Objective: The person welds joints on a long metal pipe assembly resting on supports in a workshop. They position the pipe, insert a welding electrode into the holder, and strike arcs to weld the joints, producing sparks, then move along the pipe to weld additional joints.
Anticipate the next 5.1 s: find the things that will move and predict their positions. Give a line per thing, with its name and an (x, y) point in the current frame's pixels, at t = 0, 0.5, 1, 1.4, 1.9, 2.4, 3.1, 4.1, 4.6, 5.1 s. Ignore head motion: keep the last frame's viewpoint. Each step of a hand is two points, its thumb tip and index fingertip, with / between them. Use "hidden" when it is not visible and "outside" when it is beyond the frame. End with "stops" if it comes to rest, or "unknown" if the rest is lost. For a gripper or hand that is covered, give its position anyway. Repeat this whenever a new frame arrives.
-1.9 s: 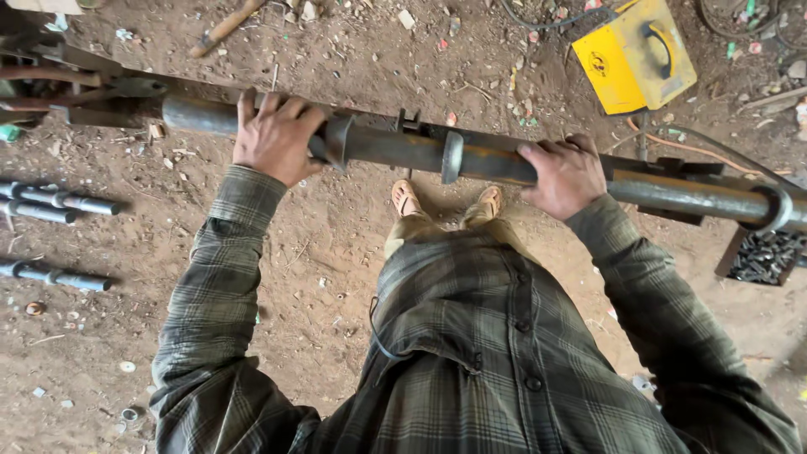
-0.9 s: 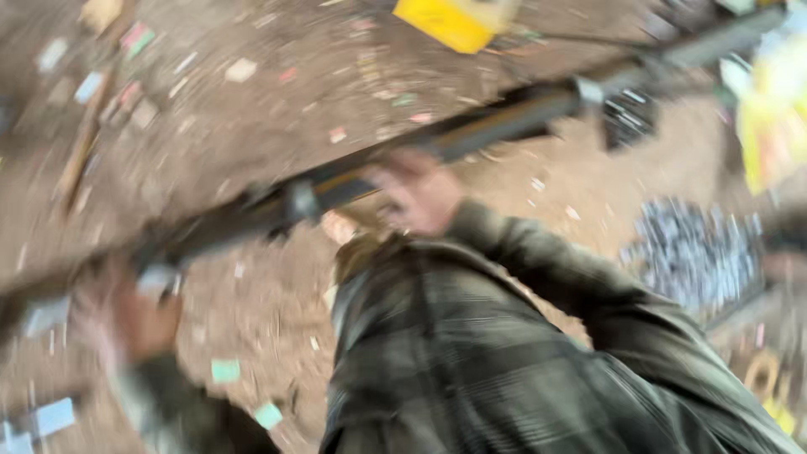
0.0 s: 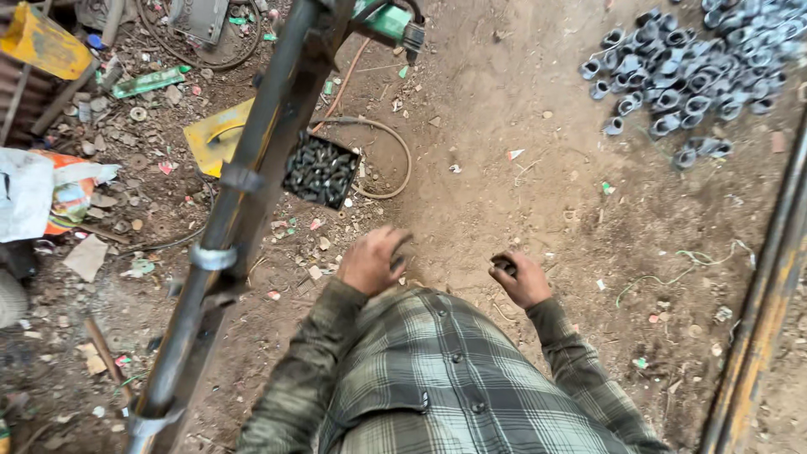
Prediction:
long steel pipe with collars: (208, 271) (208, 271) (208, 271) (208, 271) (208, 271) (208, 271) outside outside outside outside
welding electrode holder with rod: (411, 38) outside outside outside outside outside outside outside outside outside
left hand: (403, 256)/(408, 232) (407, 6)/outside (421, 69)/(406, 56) (527, 52)/(517, 42) outside outside outside outside outside outside
right hand: (490, 269)/(494, 258) (530, 184)/(532, 172) (496, 39)/(473, 70) outside outside outside outside outside outside outside

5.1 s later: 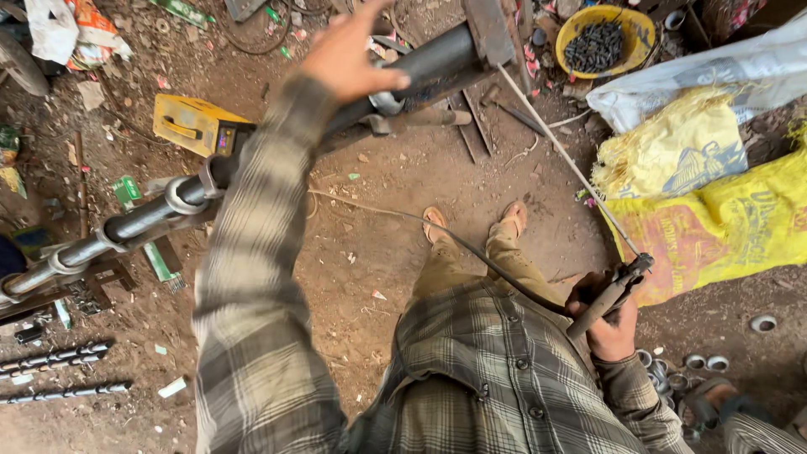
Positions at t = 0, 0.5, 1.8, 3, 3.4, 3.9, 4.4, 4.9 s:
welding electrode holder with rod: (609, 294) (581, 298) (521, 240) (519, 224) (527, 223) (737, 122) outside outside
left hand: (398, 87)/outside (388, 122)/(372, 68) (396, 80)/(378, 18) (407, 52)/(385, 3) (416, 51)/outside (374, 86)/(342, 10) (354, 92)/(322, 49) (355, 103)/(323, 57)
right hand: (574, 307)/(587, 301) (554, 314)/(562, 293) (508, 274)/(516, 242) (505, 258)/(518, 228) (512, 260)/(524, 229) (708, 178)/(780, 94) outside outside

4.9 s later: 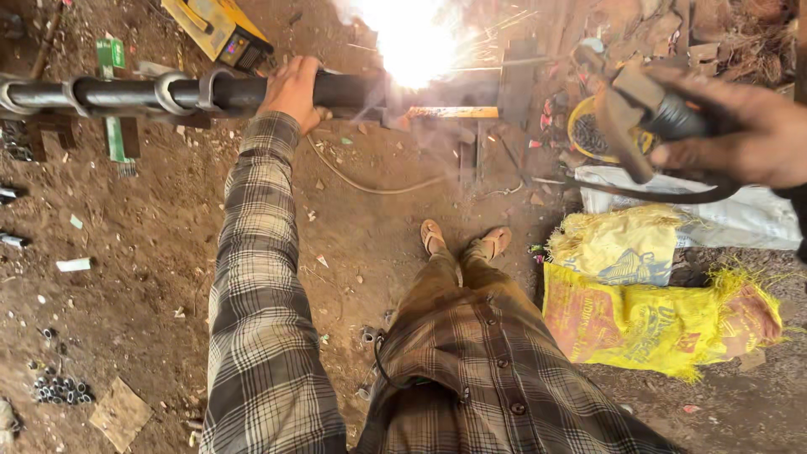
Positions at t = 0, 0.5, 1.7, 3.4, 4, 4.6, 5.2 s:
welding electrode holder with rod: (653, 107) (669, 58) (560, 260) (517, 252) (354, 214) (292, 230) (274, 254)
left hand: (334, 114)/(321, 63) (331, 121)/(318, 70) (367, 98)/(336, 39) (335, 314)/(329, 304) (240, 266)/(238, 258) (33, 152)/(22, 143) (30, 145)/(25, 141)
right hand: (657, 162)/(646, 87) (689, 111)/(668, 39) (523, 288)/(584, 235) (499, 272)/(532, 230) (356, 234)/(355, 195) (279, 242)/(296, 212) (261, 255)/(282, 242)

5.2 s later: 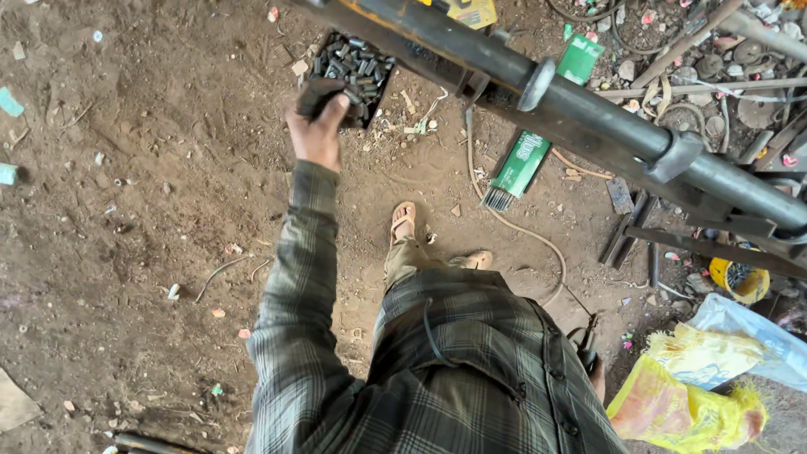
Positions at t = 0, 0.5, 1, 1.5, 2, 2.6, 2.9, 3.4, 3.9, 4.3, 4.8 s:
welding electrode holder with rod: (588, 347) (618, 352) (656, 388) (659, 387) (661, 392) outside outside outside outside outside outside
small metal pin: (347, 96) (637, 171) outside outside outside outside (803, 219) (750, 186) (769, 189) (775, 191) (784, 193)
left hand: (345, 97)/(343, 88) (627, 165)/(634, 150) outside outside outside outside outside (743, 199)/(759, 182) (751, 202)/(768, 188) (756, 205)/(772, 193) (764, 208)/(780, 198)
right hand: (565, 341)/(587, 331) (596, 346)/(627, 341) (649, 376)/(666, 378) (649, 378)/(669, 380) (655, 386)/(660, 385) outside (792, 438)/outside outside outside outside outside

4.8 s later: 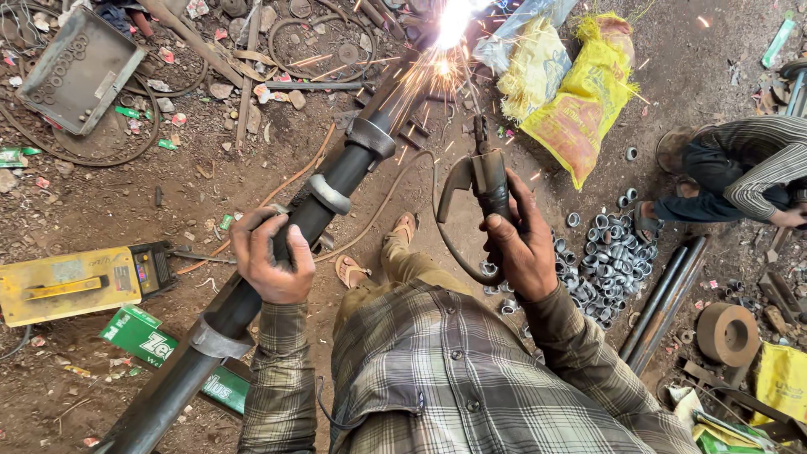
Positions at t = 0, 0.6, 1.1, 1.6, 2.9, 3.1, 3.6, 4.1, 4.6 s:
welding electrode holder with rod: (490, 179) (496, 175) (493, 174) (496, 169) (564, 176) (542, 204) (517, 223) (490, 273) (457, 281)
left hand: (294, 228)/(284, 218) (295, 225)/(286, 217) (292, 225)/(281, 216) (281, 221)/(268, 212) (378, 124)/(335, 72) (324, 128)/(280, 86) (299, 230)/(258, 181) (294, 252)/(245, 219) (298, 252)/(246, 217)
right hand: (491, 219)/(509, 172) (499, 215)/(511, 170) (497, 214)/(507, 168) (507, 207)/(509, 159) (566, 202)/(561, 164) (549, 225)/(540, 190) (528, 247)/(518, 212) (493, 299)/(487, 264) (465, 310)/(455, 275)

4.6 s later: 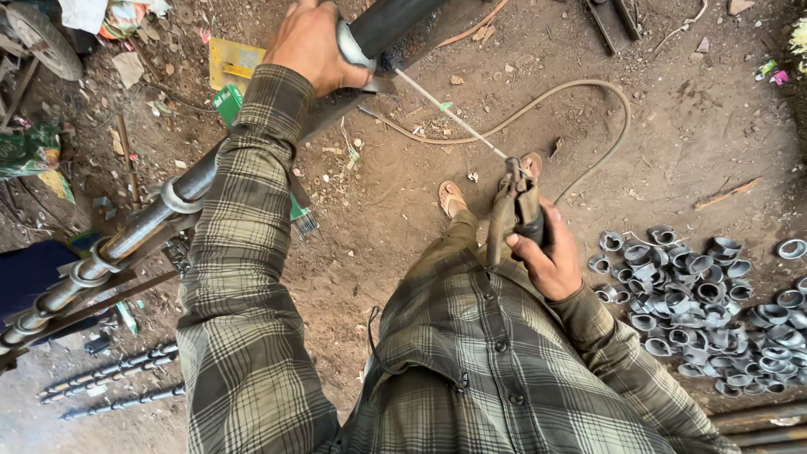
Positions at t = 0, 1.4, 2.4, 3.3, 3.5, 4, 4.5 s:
welding electrode holder with rod: (525, 204) (482, 204) (595, 5) outside outside outside outside
left hand: (370, 87)/(335, 25) (351, 61)/(333, 8) (320, 114)/(275, 64) (304, 130)/(266, 80) (301, 114)/(259, 64) (289, 105)/(232, 29) (381, 227)/(351, 209)
right hand: (512, 239)/(528, 197) (471, 230)/(488, 193) (596, 79)/outside outside outside outside (548, 8)/outside

